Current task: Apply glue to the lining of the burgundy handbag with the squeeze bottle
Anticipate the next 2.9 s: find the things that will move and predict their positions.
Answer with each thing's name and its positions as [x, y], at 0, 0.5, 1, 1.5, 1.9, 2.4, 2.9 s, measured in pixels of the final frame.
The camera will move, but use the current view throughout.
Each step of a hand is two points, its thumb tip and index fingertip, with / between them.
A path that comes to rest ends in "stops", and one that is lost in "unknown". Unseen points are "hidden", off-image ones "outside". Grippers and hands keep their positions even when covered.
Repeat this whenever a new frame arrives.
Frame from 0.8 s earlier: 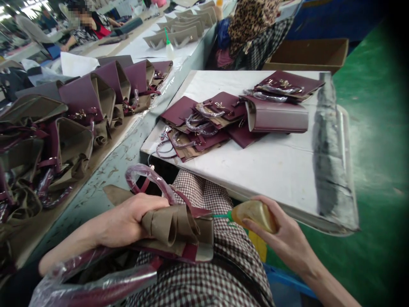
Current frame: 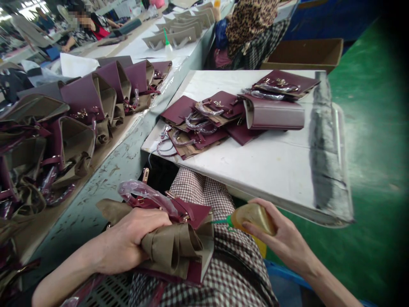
burgundy handbag with olive lining: [167, 239] [164, 255] [163, 256] [163, 255] [161, 253] [161, 251] [161, 246]
yellow glue squeeze bottle with green nozzle: [252, 219] [252, 228] [248, 222] [250, 227] [251, 242] [259, 253] [261, 250]
left hand: [156, 241]/[160, 245] [141, 279]/[160, 278] [144, 275]/[159, 275] [145, 274]/[160, 273] [148, 269]/[162, 269] [146, 267]/[157, 268] [150, 255]/[154, 258]
right hand: [245, 220]/[248, 205] [243, 229]/[247, 213] [243, 219]/[247, 207] [246, 220]/[246, 214] [248, 233]/[242, 234] [255, 244]/[250, 239] [256, 245]/[258, 231]

